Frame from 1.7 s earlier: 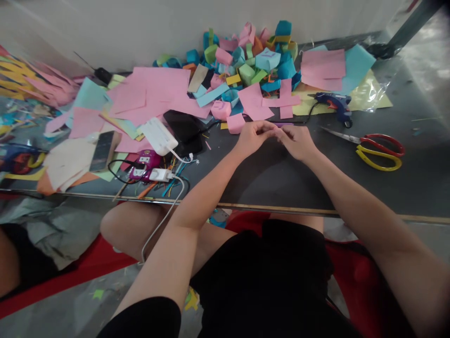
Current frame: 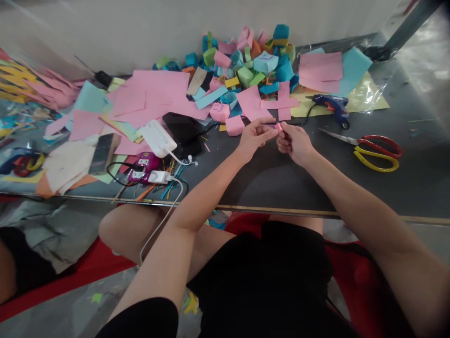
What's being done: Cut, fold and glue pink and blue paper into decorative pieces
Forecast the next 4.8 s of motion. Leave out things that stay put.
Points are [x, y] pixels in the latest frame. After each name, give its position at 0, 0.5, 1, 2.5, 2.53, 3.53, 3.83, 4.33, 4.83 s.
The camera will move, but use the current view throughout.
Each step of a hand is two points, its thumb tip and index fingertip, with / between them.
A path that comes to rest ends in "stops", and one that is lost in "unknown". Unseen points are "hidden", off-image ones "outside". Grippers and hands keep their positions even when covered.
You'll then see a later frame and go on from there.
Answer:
pink accordion-folded paper strip: [278, 128] [277, 125] [274, 123] [267, 128] [267, 128] [270, 129] [271, 129] [270, 129] [245, 108]
dark blue glue gun: [333, 105] [333, 105] [333, 105] [342, 80] [339, 82] [310, 97] [310, 97] [311, 97] [343, 99]
left hand: [277, 128]/[278, 124] [276, 128]/[276, 119] [274, 125]/[272, 118] [269, 122]/[262, 116] [269, 122]/[262, 116] [273, 124]/[269, 127] [273, 125]/[269, 128] [271, 123]/[268, 126] [244, 100]/[242, 103]
right hand: [277, 112]/[284, 135] [279, 113]/[280, 136] [279, 114]/[278, 135] [315, 93]/[320, 101] [313, 94]/[318, 102] [306, 114]/[311, 102] [306, 112]/[311, 101] [307, 112]/[312, 102] [332, 119]/[368, 95]

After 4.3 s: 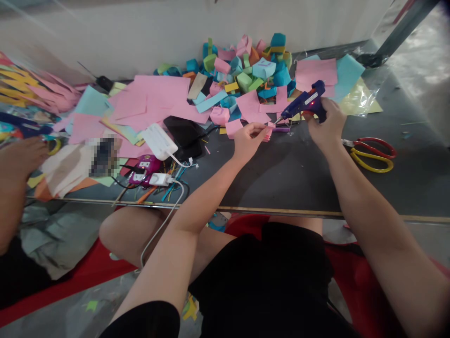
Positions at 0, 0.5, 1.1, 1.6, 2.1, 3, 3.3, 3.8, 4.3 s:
pink accordion-folded paper strip: [269, 132] [244, 112] [209, 104] [228, 109] [260, 130] [268, 143] [268, 143] [267, 142] [259, 129]
dark blue glue gun: [307, 101] [338, 104] [338, 111] stops
pink paper box, outer half: [234, 128] [234, 128] [231, 128] [255, 97] [276, 116] [278, 117] [277, 118] [277, 119] [301, 107]
left hand: [270, 126]/[267, 129] [244, 104]/[242, 107] [204, 101]/[206, 105] [224, 104]/[225, 108] [261, 125]/[256, 125] [271, 140]/[269, 116] [270, 142]/[269, 118] [270, 139]/[268, 121] [260, 120]/[255, 111]
right hand: [304, 116]/[308, 106] [328, 123]/[361, 100] [233, 138]/[230, 116] [252, 122]/[258, 90] [293, 102]/[271, 111] [292, 110]/[274, 105] [288, 113]/[273, 104] [289, 111]/[274, 103] [298, 99]/[277, 102]

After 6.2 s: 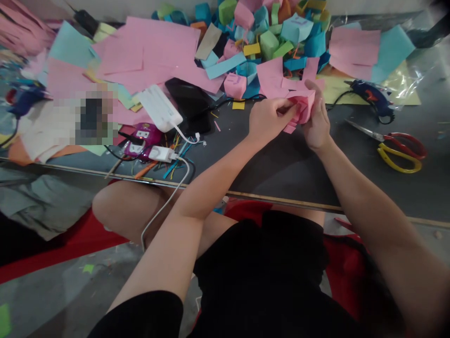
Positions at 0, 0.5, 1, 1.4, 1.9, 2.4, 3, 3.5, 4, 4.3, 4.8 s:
pink paper box, outer half: [302, 106] [300, 107] [301, 107] [299, 107] [298, 105] [294, 104] [292, 107] stops
left hand: [299, 106]/[291, 111] [293, 105]/[290, 109] [294, 103]/[291, 106] [291, 103]/[289, 106] [293, 102]/[285, 83] [291, 102]/[284, 97] [293, 104]/[287, 100] [290, 106]/[286, 103] [293, 107]/[287, 113] [293, 106]/[285, 114] [294, 102]/[288, 109]
right hand: [322, 91]/[298, 89] [319, 101]/[298, 101] [318, 94]/[293, 99] [314, 95]/[294, 99] [322, 93]/[295, 99] [293, 105]/[293, 108] [294, 111]/[292, 113] [298, 113]/[296, 113] [299, 111]/[295, 110] stops

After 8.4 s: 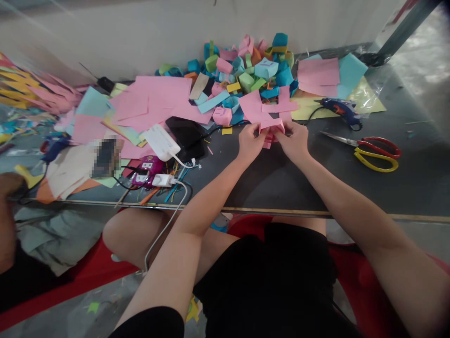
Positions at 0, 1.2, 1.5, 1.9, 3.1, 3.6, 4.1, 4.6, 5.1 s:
pink accordion-folded paper strip: [268, 141] [287, 122] [281, 126] [278, 128] [275, 127] [278, 131] [274, 125] stops
dark blue glue gun: [341, 110] [341, 110] [341, 110] [341, 110] [341, 110] [346, 103] [330, 101] [311, 99] [310, 100]
pink paper box, outer half: [271, 125] [296, 115] [285, 120] [283, 122] [269, 136] [272, 139] [270, 136] stops
left hand: [267, 125]/[266, 131] [276, 128]/[273, 119] [280, 131]/[274, 116] [280, 133]/[276, 122] [275, 130]/[275, 124] [279, 135]/[278, 126] [272, 127]/[271, 122] [269, 125]/[268, 121] [269, 125]/[269, 121]
right hand: [274, 129]/[271, 131] [291, 111]/[289, 122] [276, 118]/[280, 129] [275, 121]/[277, 127] [312, 109]/[309, 107] [329, 104]/[335, 109] unknown

